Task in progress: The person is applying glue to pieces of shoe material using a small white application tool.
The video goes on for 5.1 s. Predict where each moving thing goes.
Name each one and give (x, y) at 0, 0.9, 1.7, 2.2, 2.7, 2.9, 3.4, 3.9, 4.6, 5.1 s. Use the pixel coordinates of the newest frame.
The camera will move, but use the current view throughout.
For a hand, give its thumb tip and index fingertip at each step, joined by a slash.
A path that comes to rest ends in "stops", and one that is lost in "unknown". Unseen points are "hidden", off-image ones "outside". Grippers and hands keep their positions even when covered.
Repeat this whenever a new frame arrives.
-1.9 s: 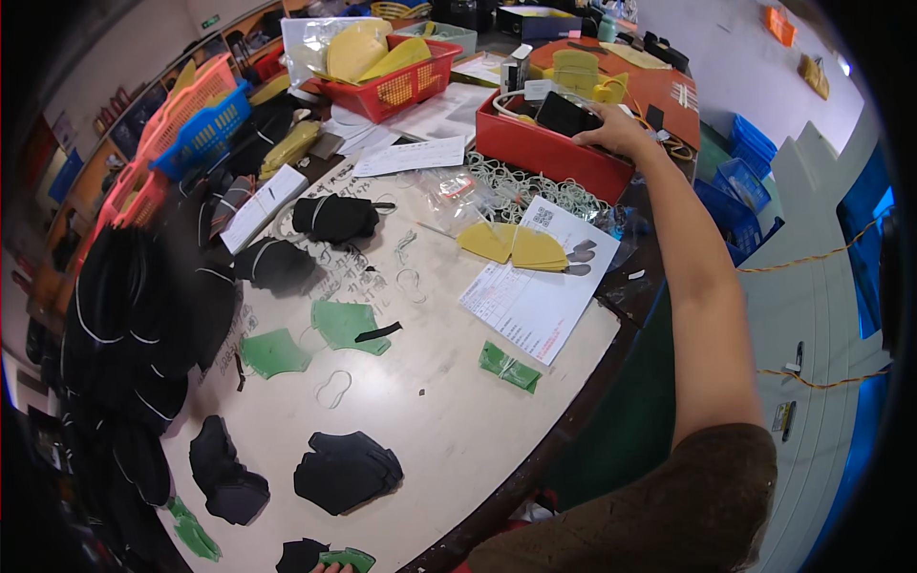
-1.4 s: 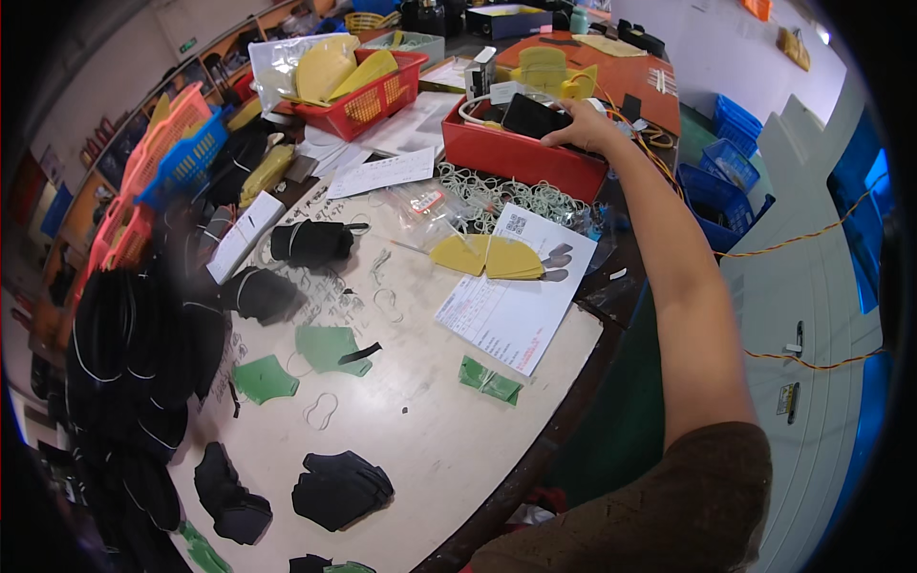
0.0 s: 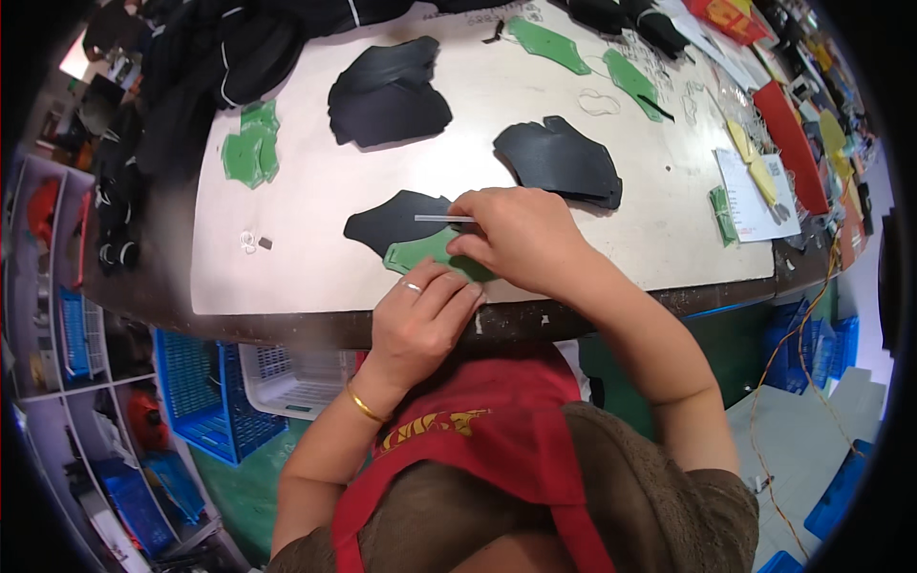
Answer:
thin white applicator pen: (444, 219) (495, 229) (496, 199) (479, 195) (376, 222) (448, 184) (361, 236) (438, 190) (551, 255) (450, 229)
black shoe material piece: (398, 222) (392, 246) hidden hidden hidden hidden hidden hidden hidden hidden
left hand: (473, 297)/(474, 288) (441, 297)/(439, 282) (437, 294)/(443, 268) (470, 311)/(466, 268) (469, 306)/(475, 272) (472, 309)/(477, 272) (478, 318)/(472, 274) (481, 309)/(475, 270) (459, 290)/(467, 266) (451, 283)/(460, 267)
right hand: (464, 244)/(466, 218) (464, 218)/(470, 212) (481, 236)/(481, 213) (429, 223)/(440, 222) (370, 229)/(373, 220) (405, 214)/(416, 199) (377, 245)/(383, 232) (392, 219)/(408, 221) (486, 246)/(511, 248) (458, 236)/(470, 219)

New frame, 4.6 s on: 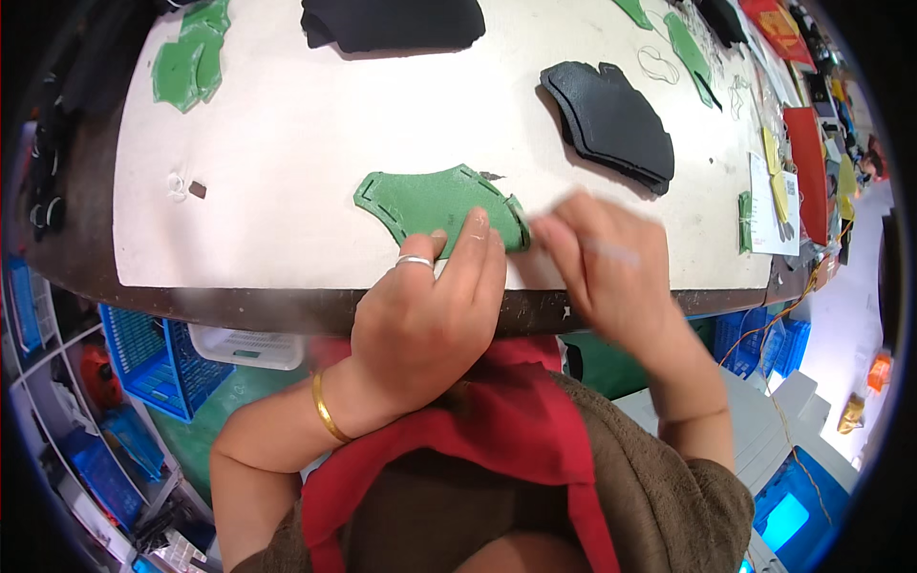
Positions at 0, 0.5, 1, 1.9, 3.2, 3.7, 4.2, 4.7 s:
green slotted template: (437, 205) (428, 207) (630, 108) (541, 179) (449, 205) (431, 238) (447, 206) (448, 209)
thin white applicator pen: (605, 249) (464, 183) (717, 118) (642, 156) (542, 138) (390, 189) (572, 115) (612, 275)
black shoe material piece: hidden hidden (574, 82) (602, 97) stops
black shoe material piece: hidden hidden outside (439, 210) hidden hidden hidden hidden
left hand: (465, 264)/(481, 234) (456, 255)/(473, 237) (369, 71)/(383, 56) (446, 286)/(466, 256) (461, 287)/(483, 237) (499, 306)/(494, 247) (494, 287)/(510, 236) (484, 275)/(503, 237)
right hand: (522, 221)/(548, 225) (478, 197)/(492, 172) (679, 105)/(662, 101) (584, 137)/(573, 130) (521, 163)/(530, 147) (390, 218)/(407, 201) (492, 118)/(504, 126) (548, 232)/(569, 241)

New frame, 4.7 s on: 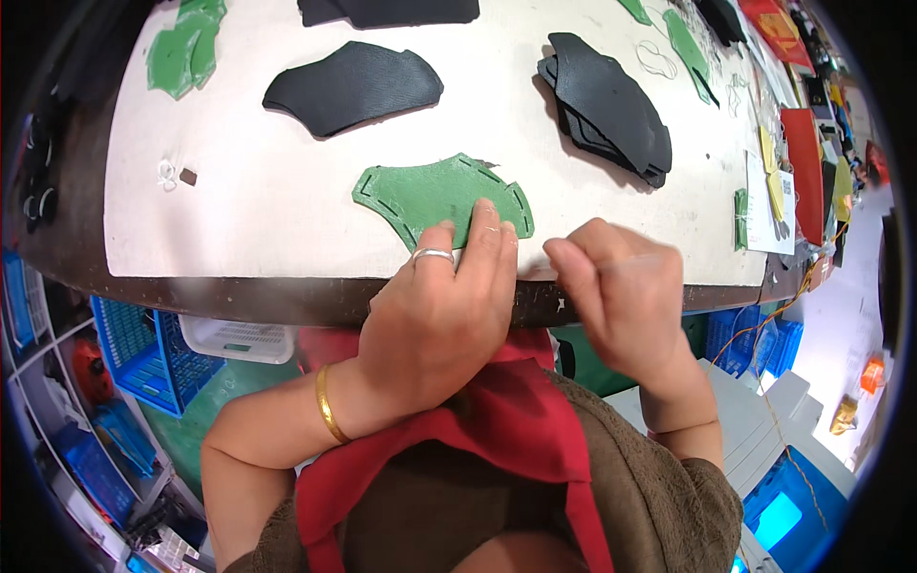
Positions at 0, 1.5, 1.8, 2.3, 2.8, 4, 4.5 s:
green slotted template: (441, 198) (433, 202) (443, 194) (439, 194) (424, 211) (519, 144) (612, 110)
thin white applicator pen: (609, 265) (467, 178) (510, 151) (552, 137) (384, 142) (600, 129) (711, 117)
left hand: (477, 265)/(497, 226) (428, 268)/(443, 242) (429, 264)/(448, 228) (481, 285)/(484, 231) (490, 289)/(485, 241) (432, 197)/(443, 172) (335, 121)/(342, 101)
right hand: (543, 220)/(565, 231) (450, 179)/(457, 155) (506, 203)/(497, 151) (462, 173)/(485, 165) (343, 166)/(364, 152) (555, 114)/(549, 106) (669, 87)/(653, 87)

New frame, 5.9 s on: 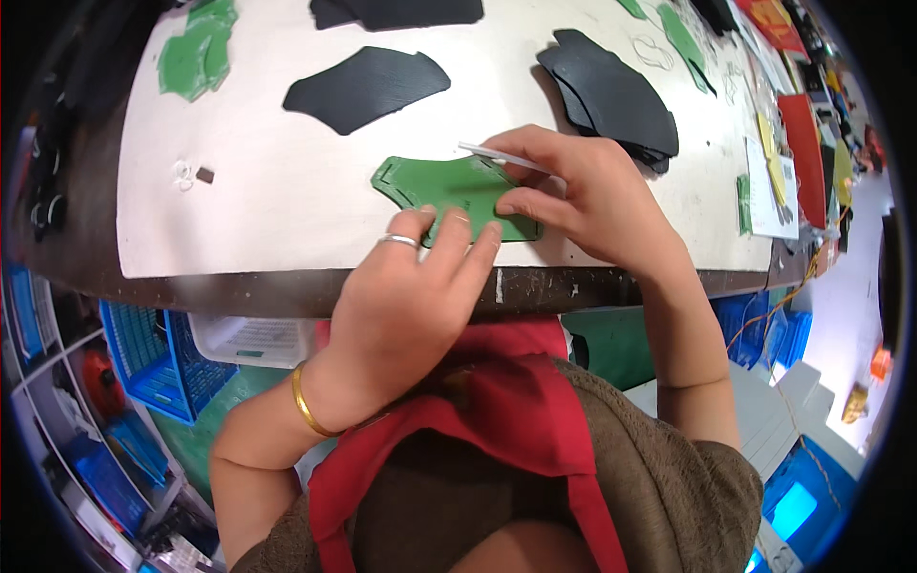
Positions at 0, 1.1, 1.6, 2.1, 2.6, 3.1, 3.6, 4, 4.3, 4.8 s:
green slotted template: (456, 193) (457, 196) (457, 198) (455, 195) (459, 196) (458, 197) (458, 196) (455, 195) (413, 184) (428, 200)
thin white applicator pen: (506, 158) (561, 68) (636, 195) (618, 166) (546, 141) (529, 133) (521, 143) (579, 94) (468, 159) (399, 151)
left hand: (456, 272)/(482, 226) (488, 290)/(500, 237) (492, 295)/(501, 241) (480, 285)/(496, 237) (464, 266)/(478, 231) (465, 268)/(480, 232) (461, 265)/(477, 230) (477, 272)/(483, 232) (499, 291)/(489, 238) (494, 273)/(483, 248)
right hand: (506, 196)/(498, 153) (486, 102)/(488, 119) (604, 180)/(563, 179) (595, 142)/(556, 149) (514, 175)/(521, 177) (497, 175)/(509, 162) (495, 181)/(509, 157) (501, 113)/(518, 102) (409, 216)/(438, 203) (360, 170)/(376, 152)

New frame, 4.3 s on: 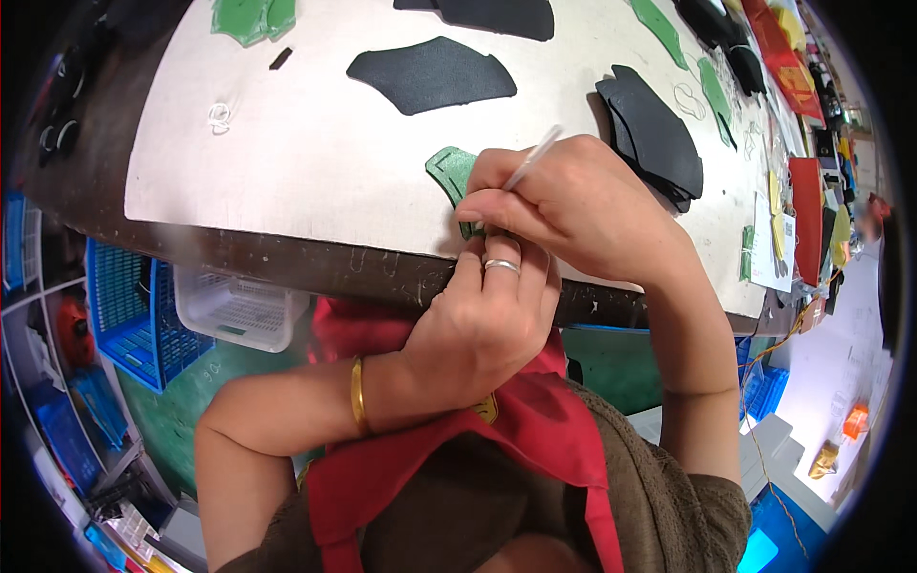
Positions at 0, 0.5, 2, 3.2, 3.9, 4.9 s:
green slotted template: (458, 179) (471, 197) (581, 139) hidden (563, 169) (492, 197)
thin white applicator pen: (527, 163) (459, 143) hidden hidden (638, 156) (534, 167)
black shoe material piece: (431, 74) (431, 74) (431, 74) (419, 77) (495, 204) hidden
left hand: (524, 298)/(523, 245) (523, 279)/(517, 253) (441, 185)/(459, 161) (384, 120)/(402, 95) (460, 274)/(485, 252) (482, 257)/(500, 231)
right hand: (464, 206)/(486, 200) (417, 152)/(435, 138) (619, 130)/(615, 121) unknown

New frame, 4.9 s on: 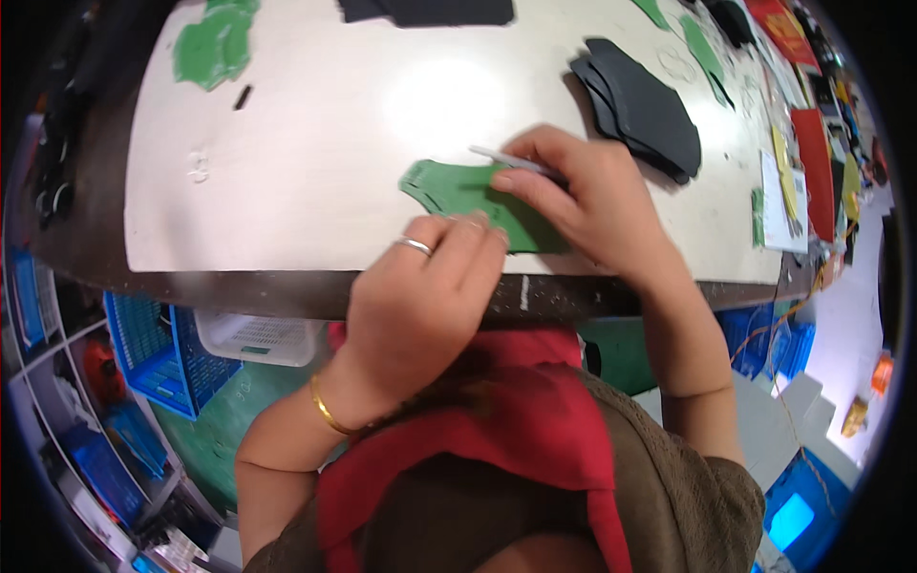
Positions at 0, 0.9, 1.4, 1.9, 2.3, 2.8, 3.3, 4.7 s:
green slotted template: (476, 201) (440, 191) (460, 207) (482, 201) (482, 201) (654, 111) (638, 126) (492, 195)
thin white applicator pen: (516, 162) (505, 162) (439, 141) (605, 161) (661, 141) (702, 95) (729, 162) (539, 157)
black shoe material piece: hidden hidden hidden hidden hidden (591, 93) (635, 94) (635, 94)
black shoe material piece: (437, 10) (437, 10) (437, 10) (437, 10) (437, 10) outside (504, 183) hidden
left hand: (473, 264)/(488, 235) (531, 302)/(535, 243) (531, 292)/(534, 241) (523, 284)/(528, 240) (510, 271)/(527, 237) (457, 68)/(486, 30) (484, 198)/(514, 177) (489, 270)/(526, 230)
right hand: (511, 179)/(517, 156) (446, 218)/(469, 206) (416, 146)/(424, 133) (540, 166)/(552, 163) (583, 167)/(578, 182) (687, 89)/(683, 85) (682, 118)/(672, 112) (538, 188)/(540, 154)

